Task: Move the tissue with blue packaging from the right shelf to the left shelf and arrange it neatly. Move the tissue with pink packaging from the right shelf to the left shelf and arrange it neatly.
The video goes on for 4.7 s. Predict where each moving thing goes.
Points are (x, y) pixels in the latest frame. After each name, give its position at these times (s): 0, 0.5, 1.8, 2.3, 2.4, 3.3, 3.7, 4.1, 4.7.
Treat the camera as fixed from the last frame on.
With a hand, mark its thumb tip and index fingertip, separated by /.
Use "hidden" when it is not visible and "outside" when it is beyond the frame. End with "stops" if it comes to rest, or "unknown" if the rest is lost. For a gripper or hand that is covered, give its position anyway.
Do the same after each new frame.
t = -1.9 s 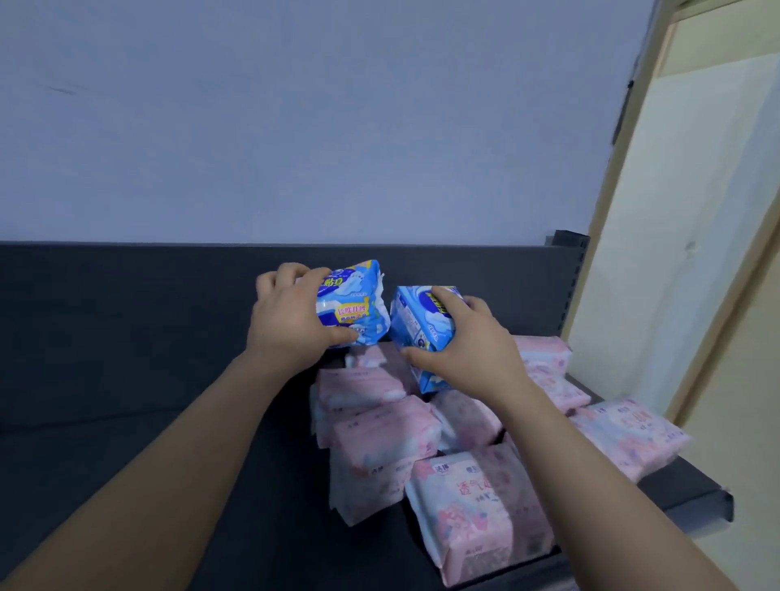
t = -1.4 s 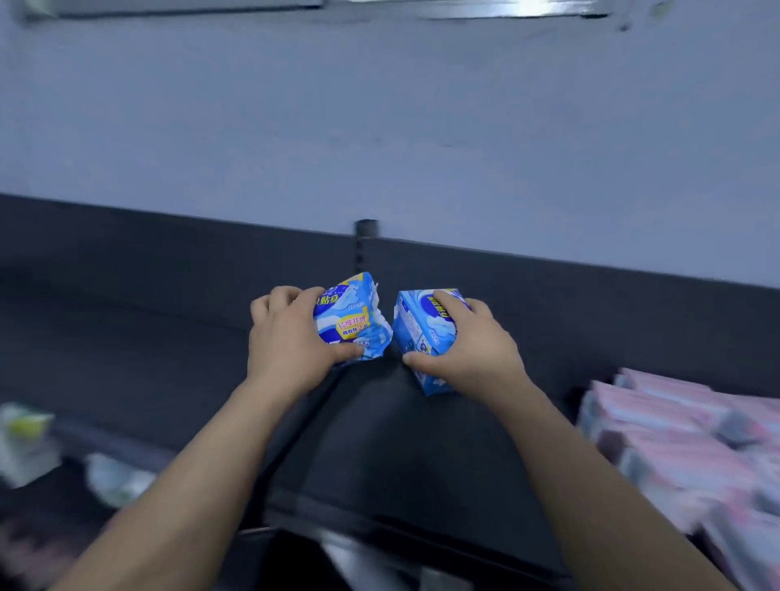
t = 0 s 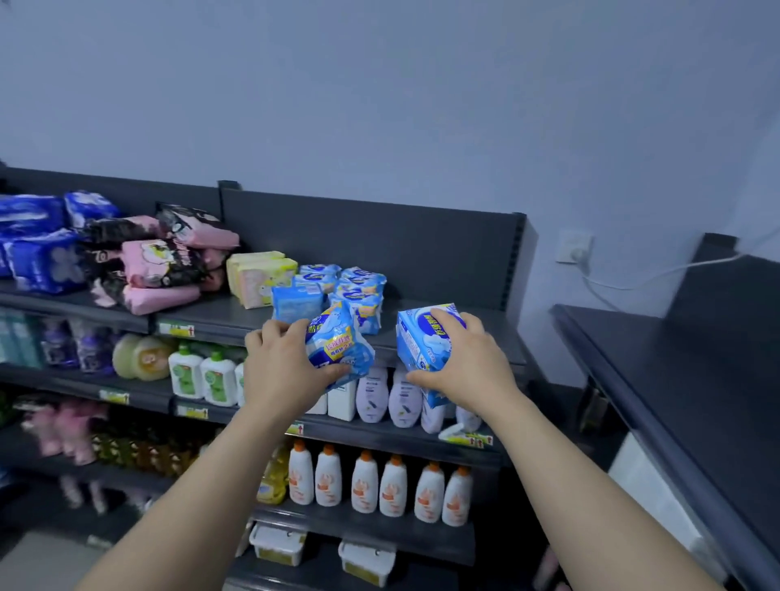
blue tissue pack: (338, 341) (302, 289) (308, 250) (281, 252) (281, 252) hidden hidden hidden hidden
blue tissue pack: (425, 341) (373, 296) (345, 259) (344, 258) (348, 261) hidden hidden hidden hidden
left hand: (350, 360)/(308, 320) (317, 304)/(282, 282) (310, 247)/(301, 248) (327, 262)/(319, 257) (339, 260)/(332, 255) outside unknown
right hand: (406, 374)/(432, 307) (358, 317)/(377, 274) (331, 271)/(350, 248) (340, 264)/(356, 242) (353, 267)/(367, 245) outside unknown

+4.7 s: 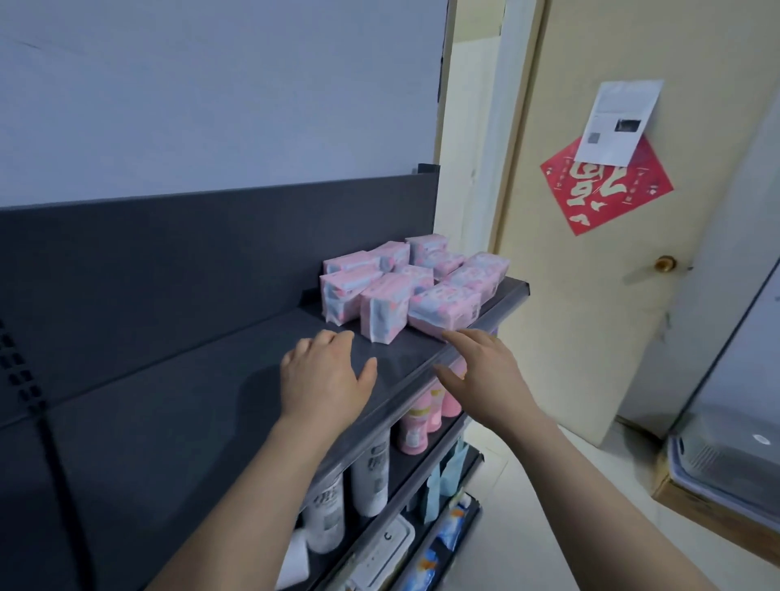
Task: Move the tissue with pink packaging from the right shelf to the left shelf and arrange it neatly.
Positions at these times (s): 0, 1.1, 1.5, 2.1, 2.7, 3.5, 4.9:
pair of pink tissue packs: (370, 302) (375, 301) (368, 300) (349, 308) (351, 308) (365, 313) (343, 293)
pink tissue pack: (444, 310) (438, 319) (437, 312) (419, 280) (410, 295) (391, 303) (381, 322)
left hand: (372, 353)/(350, 332) (376, 314)/(350, 266) (376, 319)/(342, 276) (353, 323)/(323, 282) (360, 326)/(317, 287) (378, 321)/(316, 277) (344, 318)/(302, 278)
right hand: (436, 364)/(441, 330) (433, 315)/(435, 283) (434, 304)/(430, 262) (420, 274)/(420, 270) (407, 279)/(403, 283) (400, 290)/(399, 276) (356, 309)/(312, 259)

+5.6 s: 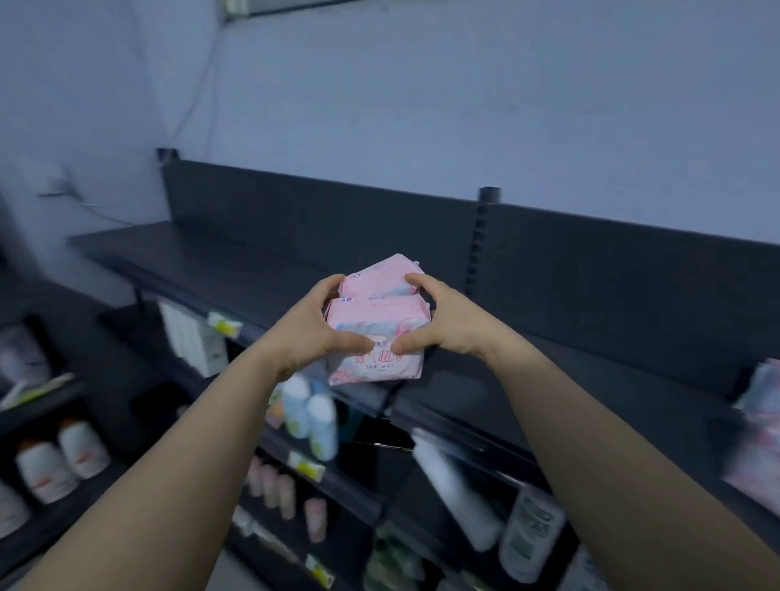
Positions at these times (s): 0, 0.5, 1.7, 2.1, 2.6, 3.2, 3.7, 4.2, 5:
pair of pink tissue packs: (378, 320) (12, 314) outside outside outside outside stops
pink tissue pack: (756, 463) (756, 463) (756, 463) (756, 463) (756, 463) (756, 463) (756, 463) (756, 463) outside
left hand: (371, 350)/(359, 284) outside outside outside outside (12, 254)/(12, 243) (206, 290)/(218, 274) (405, 370)/(432, 346) outside
right hand: (391, 352)/(403, 277) (30, 345)/(65, 265) outside outside outside (33, 260)/(50, 239) (221, 304)/(244, 280) (422, 428)/(473, 404) outside

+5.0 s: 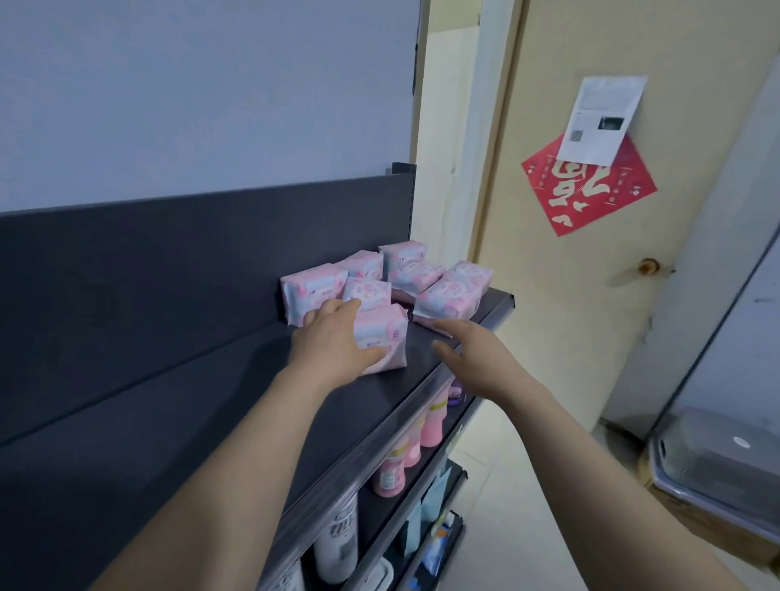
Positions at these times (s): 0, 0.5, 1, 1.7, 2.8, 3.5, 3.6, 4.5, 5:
pink tissue pack: (378, 338) (399, 326) (398, 323) (421, 313) (209, 427) hidden hidden hidden hidden
pink tissue pack: (446, 302) (439, 309) (440, 319) (434, 322) (253, 428) hidden hidden hidden hidden
left hand: (384, 344)/(356, 295) (400, 323)/(370, 301) (388, 319)/(358, 300) (404, 291)/(382, 287) (181, 444)/(149, 399) unknown
right hand: (437, 341)/(432, 321) (451, 290)/(442, 290) (444, 319)/(440, 281) (448, 325)/(434, 276) (281, 433)/(206, 358) unknown

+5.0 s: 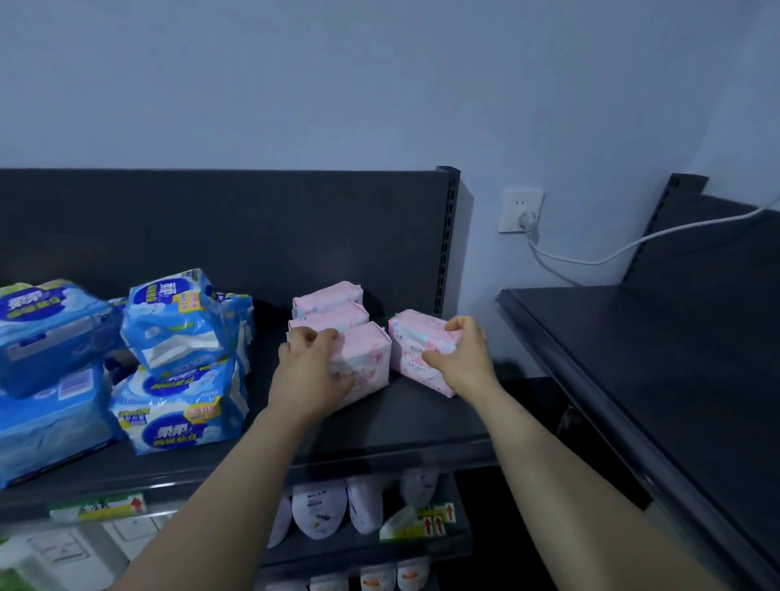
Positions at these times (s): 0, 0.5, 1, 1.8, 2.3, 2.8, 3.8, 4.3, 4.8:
pink tissue pack: (360, 359) (349, 340) (356, 335) hidden hidden hidden hidden hidden hidden
pink tissue pack: (423, 350) (390, 311) (385, 309) hidden hidden hidden hidden hidden hidden
left hand: (348, 371)/(333, 329) (359, 345)/(346, 301) (370, 332)/(359, 302) outside unknown
right hand: (426, 354)/(445, 330) (404, 325)/(413, 303) (420, 328)/(429, 309) outside unknown

